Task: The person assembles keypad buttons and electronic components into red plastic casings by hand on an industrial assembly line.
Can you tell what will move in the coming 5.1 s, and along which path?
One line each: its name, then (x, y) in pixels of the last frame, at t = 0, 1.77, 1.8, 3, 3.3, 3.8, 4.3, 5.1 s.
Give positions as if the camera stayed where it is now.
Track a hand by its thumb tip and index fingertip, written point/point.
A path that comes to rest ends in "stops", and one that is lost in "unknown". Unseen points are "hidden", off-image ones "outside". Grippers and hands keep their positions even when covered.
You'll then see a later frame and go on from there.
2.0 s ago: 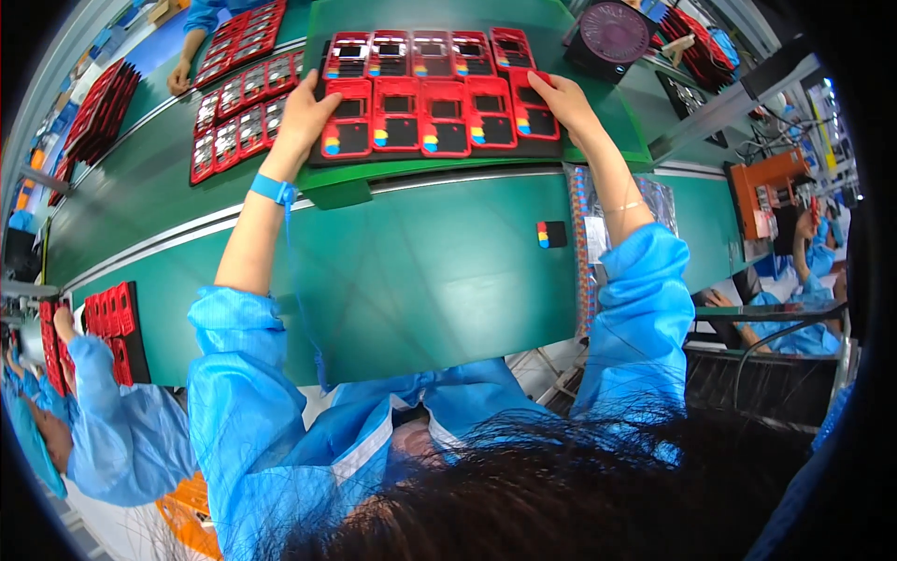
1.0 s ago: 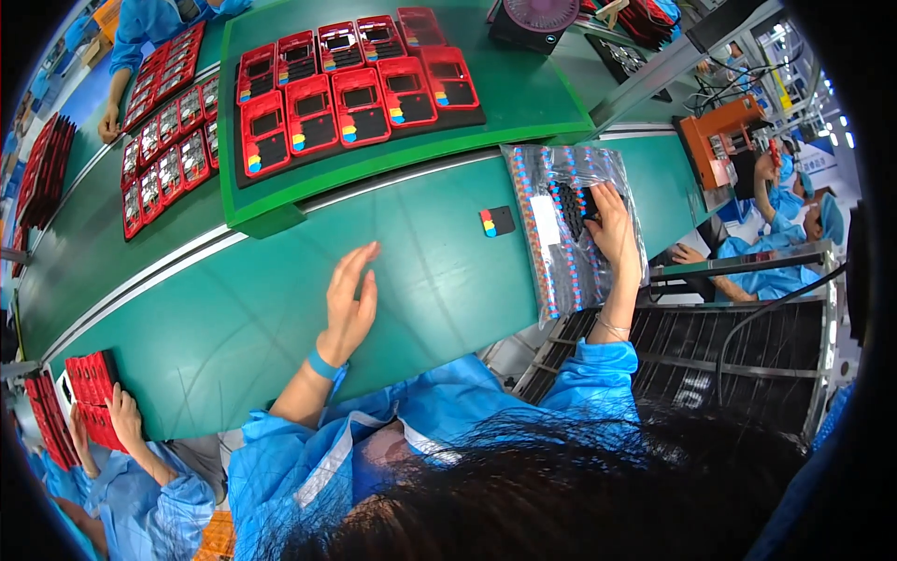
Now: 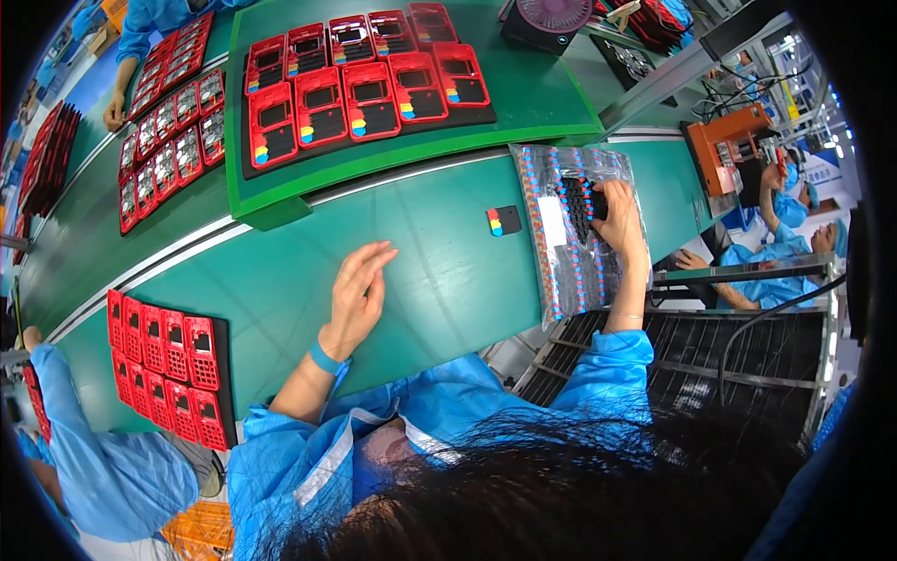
black tray of red casings: (167, 367) (167, 367) (167, 367) (167, 367) (167, 367) (241, 355) (359, 295) (359, 295)
stack of black keypads: (598, 203) (605, 198) (606, 199) (314, 404) (231, 433) (225, 398) (335, 353) (304, 358)
left hand: (378, 272)/(394, 251) (380, 272)/(401, 257) (380, 272)/(401, 257) (329, 423)/(302, 374) (222, 454)/(204, 413) (209, 414)/(210, 384) (305, 350)/(324, 332) (274, 349)/(299, 328)
right hand: (596, 221)/(597, 189) (610, 218)/(601, 187) (612, 219)/(604, 188) (352, 356)/(328, 315) (281, 351)/(285, 326) (339, 291)/(352, 302) (455, 251)/(460, 233) (309, 355)/(299, 346)

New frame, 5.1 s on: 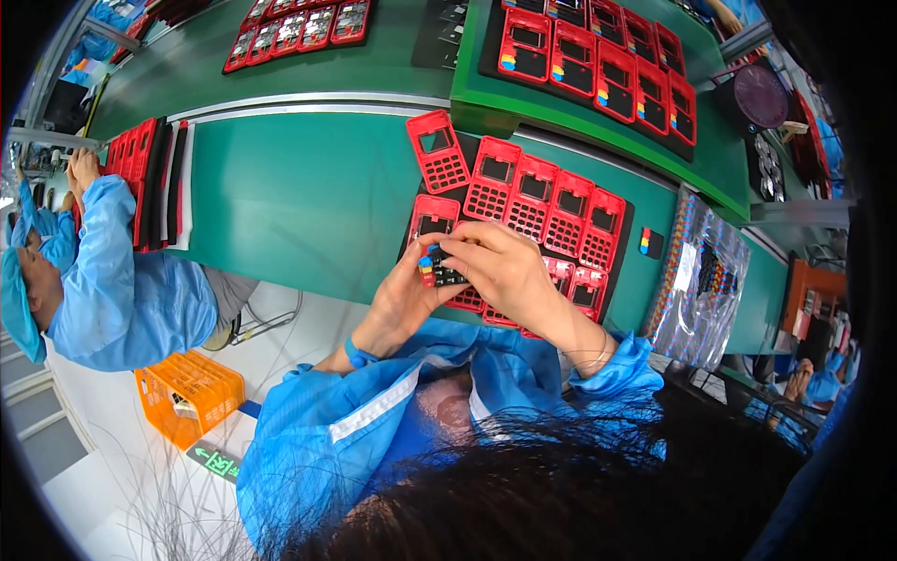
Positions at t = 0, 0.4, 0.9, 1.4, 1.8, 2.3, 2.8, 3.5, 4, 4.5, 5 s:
stack of black keypads: (443, 266) (433, 269) (432, 256) (429, 237) (404, 220) (402, 179) (399, 180) (414, 192) (412, 200) (430, 209) (458, 233)
black keypad with colored keys: hidden hidden hidden (414, 274) (452, 169) (444, 181) (442, 183) (447, 176) stops
black keypad with colored keys: hidden hidden hidden hidden hidden hidden hidden (467, 192) (490, 206) stops
left hand: (411, 242)/(444, 236) (412, 245)/(440, 236) (414, 245)/(432, 231) (409, 239)/(423, 221) (385, 204)/(399, 189) (389, 160)/(406, 145) (389, 160)/(408, 148) (398, 189)/(407, 168) (394, 198)/(400, 180) (411, 208)/(420, 187) (435, 214)/(464, 206)
right hand: (456, 266)/(454, 252) (455, 277)/(442, 257) (443, 290)/(426, 268) (434, 289)/(412, 272) (470, 180)/(458, 166) (461, 201)/(445, 180) (462, 190)/(448, 170) (478, 201)/(481, 185) (502, 207)/(505, 186) (490, 226)/(492, 207) (479, 254)/(468, 220)

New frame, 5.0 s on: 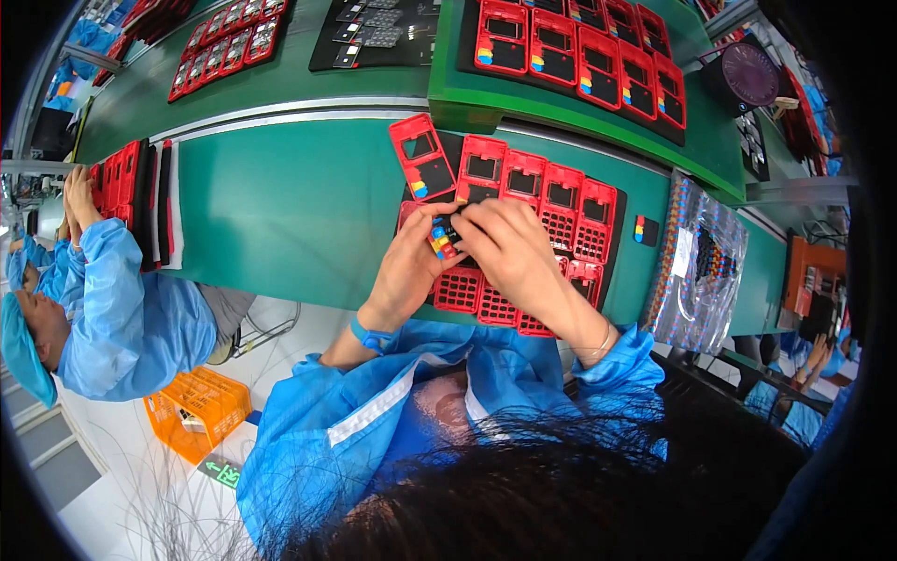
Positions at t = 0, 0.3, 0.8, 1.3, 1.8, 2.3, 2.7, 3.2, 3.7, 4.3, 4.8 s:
stack of black keypads: (446, 234) (469, 236) (483, 257) (467, 248) (477, 249) (497, 262) (502, 261) (505, 261) (508, 262) (516, 264) (514, 270)
black keypad with colored keys: hidden (467, 266) (492, 241) (519, 216) stops
black keypad with colored keys: hidden hidden hidden hidden hidden (507, 251) (559, 235) stops
black keypad with colored keys: hidden hidden hidden hidden hidden hidden hidden hidden hidden (530, 290) (605, 230)
left hand: (421, 216)/(451, 206) (448, 239)/(458, 215) (463, 241)/(478, 227) (446, 240)/(458, 224) (454, 241)/(470, 225) (471, 243)/(495, 236) (485, 252)/(501, 236) unknown
right hand: (469, 253)/(454, 220) (484, 276)/(475, 251) (508, 257)/(507, 243) (532, 244)/(524, 228) (528, 240)/(520, 223) (520, 251)/(523, 233) (567, 229)/(569, 218) (568, 228)/(570, 213) (558, 241)/(554, 221) (538, 292)/(543, 282) (614, 247)/(614, 230)

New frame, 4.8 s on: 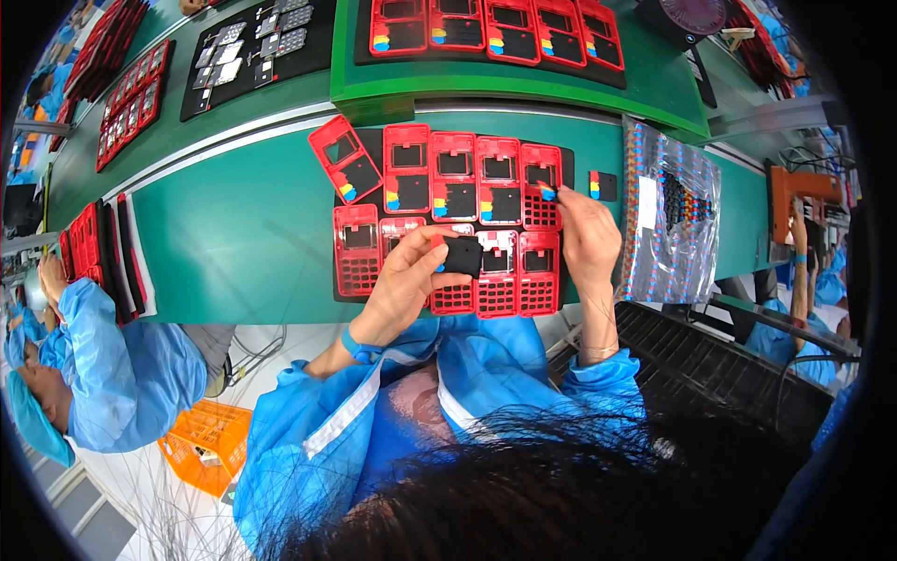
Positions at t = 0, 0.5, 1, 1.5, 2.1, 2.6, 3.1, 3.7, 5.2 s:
stack of black keypads: (458, 255) (459, 255) (462, 253) (449, 253) (318, 255) (330, 254) (330, 252) (319, 253) hidden
black keypad with colored keys: (552, 194) (541, 210) stops
left hand: (440, 247)/(453, 233) (442, 247)/(455, 233) (444, 247)/(457, 234) (415, 242)/(444, 231) (300, 256)/(303, 234) (308, 255)/(313, 233) (310, 251)/(317, 232) (301, 256)/(307, 237) (338, 260)/(345, 241)
right hand: (567, 210)/(563, 192) (555, 234)/(546, 219) (553, 228)/(548, 214) (465, 275)/(463, 251) (382, 292)/(374, 275) (374, 276)/(368, 252) (385, 282)/(365, 259) (374, 303)/(356, 278) (427, 326)/(412, 308)

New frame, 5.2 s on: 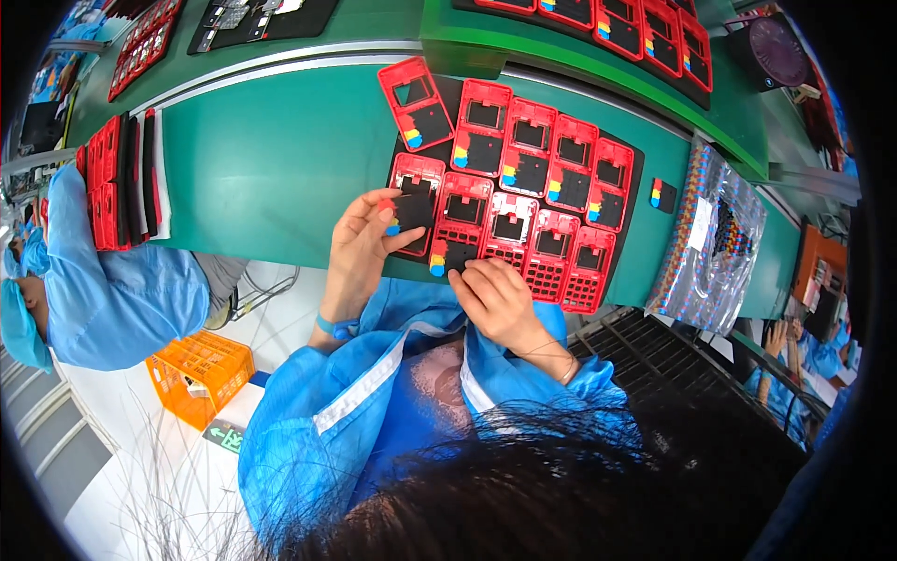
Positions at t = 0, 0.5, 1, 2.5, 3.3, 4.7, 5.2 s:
black keypad with colored keys: (406, 213) (411, 214) hidden hidden (504, 274) (502, 261) (502, 261)
black keypad with colored keys: (663, 196) (663, 196) (663, 196) (663, 196) (663, 196) (649, 216) (543, 280)
right hand: (466, 296)/(456, 275) (469, 283)/(460, 262) (462, 281)/(455, 256) (524, 270)/(526, 255) (517, 270)/(522, 255) (653, 233)/(658, 221) (540, 307)/(539, 287)

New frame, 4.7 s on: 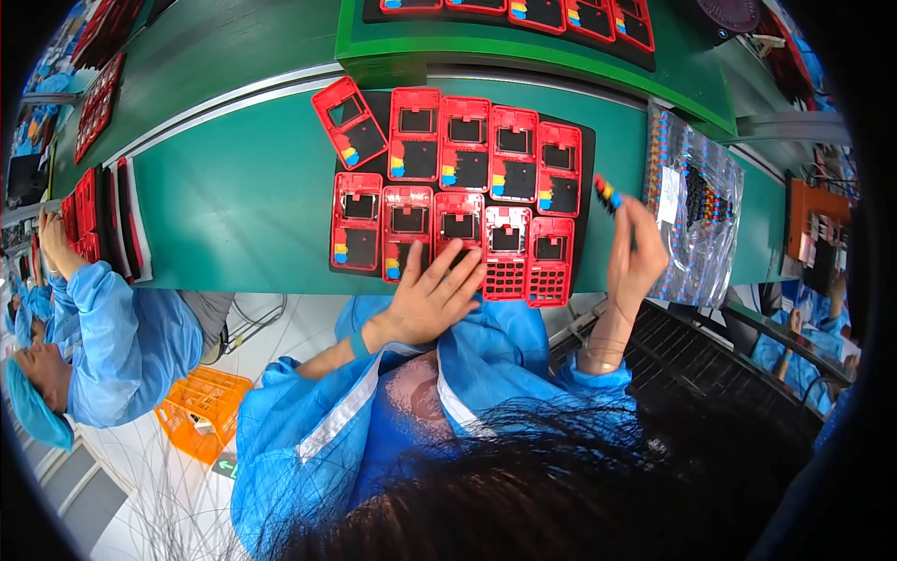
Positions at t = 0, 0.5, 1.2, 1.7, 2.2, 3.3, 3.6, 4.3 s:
black keypad with colored keys: (608, 195) (505, 278) hidden hidden hidden (501, 270) stops
black keypad with colored keys: hidden hidden hidden hidden (716, 207) (548, 288) stops
left hand: (471, 302)/(482, 265) (481, 298)/(488, 275) (485, 298)/(508, 269) (485, 298)/(508, 268) (483, 298)/(509, 269) (510, 312)/(533, 286) (513, 314)/(539, 286) (496, 318)/(518, 300)
right hand: (616, 212)/(619, 199) (507, 307)/(501, 286) (626, 242)/(631, 235) (710, 186)/(711, 178) (716, 211)/(721, 208) (546, 315)/(546, 295) (549, 304)/(551, 288) (542, 309)/(547, 292)

